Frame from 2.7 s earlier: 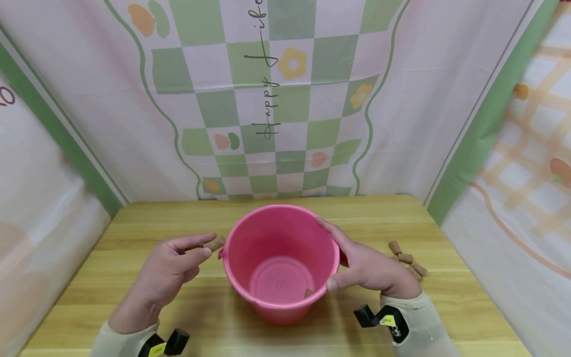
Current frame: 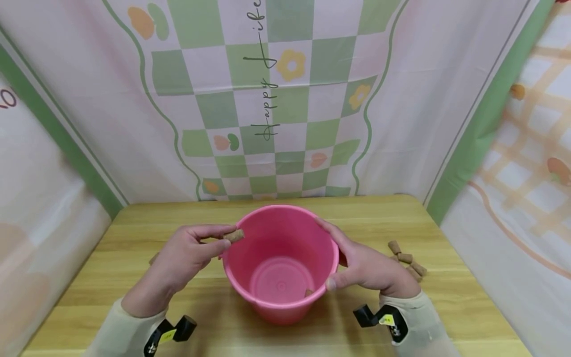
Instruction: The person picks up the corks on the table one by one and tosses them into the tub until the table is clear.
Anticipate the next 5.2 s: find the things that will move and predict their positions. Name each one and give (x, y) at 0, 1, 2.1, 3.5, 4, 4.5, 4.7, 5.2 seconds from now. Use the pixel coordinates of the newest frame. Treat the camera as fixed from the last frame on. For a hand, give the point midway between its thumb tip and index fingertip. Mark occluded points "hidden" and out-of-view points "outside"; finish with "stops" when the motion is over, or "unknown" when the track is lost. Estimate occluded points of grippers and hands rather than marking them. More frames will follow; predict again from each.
brown cork: (235, 236) (274, 297) hidden hidden hidden hidden hidden hidden
left hand: (249, 236) (244, 234) (215, 221) (176, 228) (169, 237) (164, 243) (161, 245) (160, 254)

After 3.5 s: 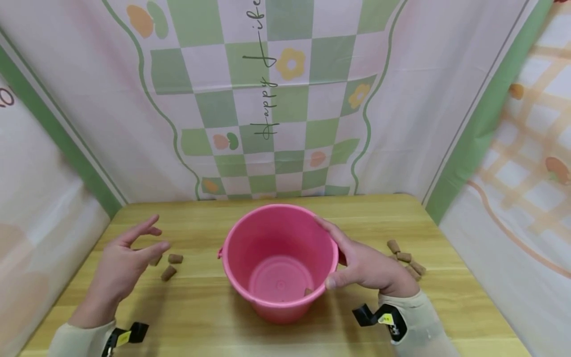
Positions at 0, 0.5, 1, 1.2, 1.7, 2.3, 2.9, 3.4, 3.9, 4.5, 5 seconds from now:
brown cork: (156, 260) (156, 260) (156, 260) (156, 260) (156, 260) (156, 260) (156, 255) (156, 254) (157, 254) (161, 249) (166, 246)
left hand: (175, 227) (168, 237) (163, 242) (161, 244) (159, 253) (166, 254) (166, 255) (165, 256) (167, 252) (171, 249) (178, 245)

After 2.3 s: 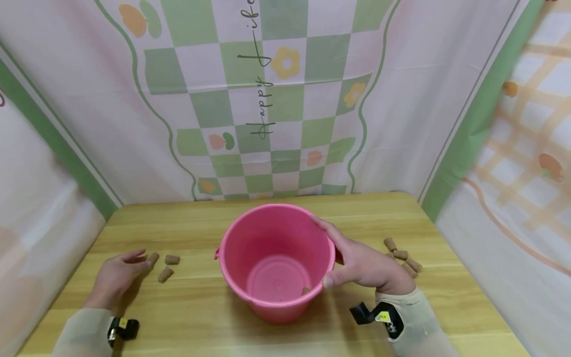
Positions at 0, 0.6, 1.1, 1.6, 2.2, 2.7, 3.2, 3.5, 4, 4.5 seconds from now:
brown cork: (153, 259) (152, 257) (152, 256) (153, 256) (157, 250) (162, 247) (166, 243) (171, 239) (182, 232) (191, 227)
left hand: (162, 256) (162, 256) (162, 257) (163, 254) (168, 250) (175, 246) (177, 241) (183, 236) (193, 231) (201, 227)

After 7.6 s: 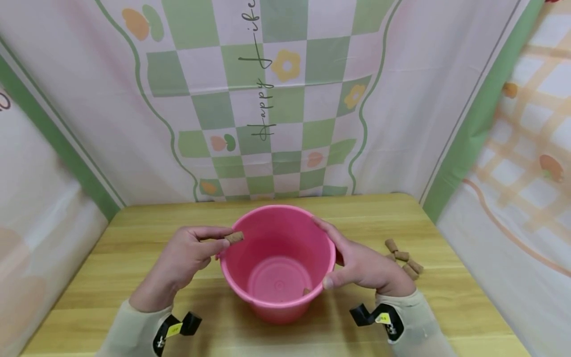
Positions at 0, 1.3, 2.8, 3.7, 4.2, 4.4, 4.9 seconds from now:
left hand: (246, 238) (245, 233) (196, 231) (183, 253) (181, 260) (180, 262) (185, 264)

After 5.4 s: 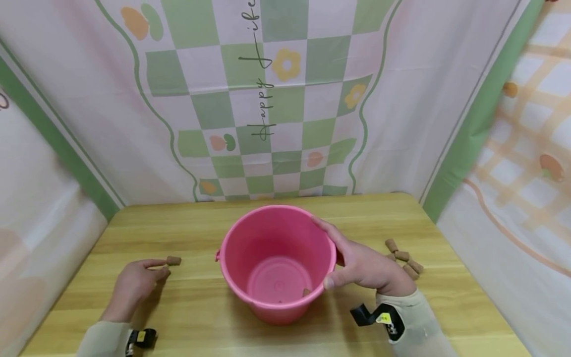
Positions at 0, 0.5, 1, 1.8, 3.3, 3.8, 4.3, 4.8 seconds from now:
brown cork: (164, 275) (165, 275) (164, 274) (163, 274) (170, 264) (176, 252) (185, 243) (201, 235)
left hand: (179, 266) (179, 270) (178, 269) (179, 269) (184, 260) (187, 249) (196, 241) (211, 234)

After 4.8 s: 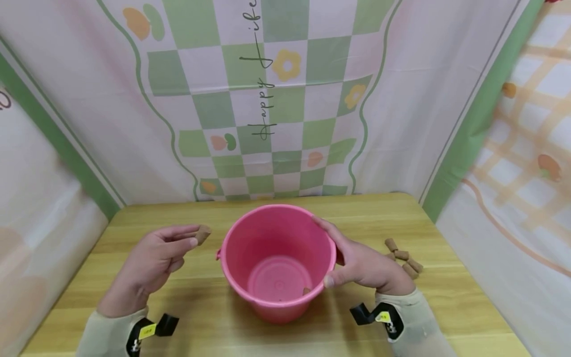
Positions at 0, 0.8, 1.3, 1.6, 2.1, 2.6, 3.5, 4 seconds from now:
brown cork: (203, 234) (218, 233) (226, 235) (228, 236) (233, 237) (247, 258) (275, 299) (275, 299)
left hand: (212, 233) (229, 234) (237, 236) (239, 238) (245, 237) (243, 234) (222, 233) (206, 235)

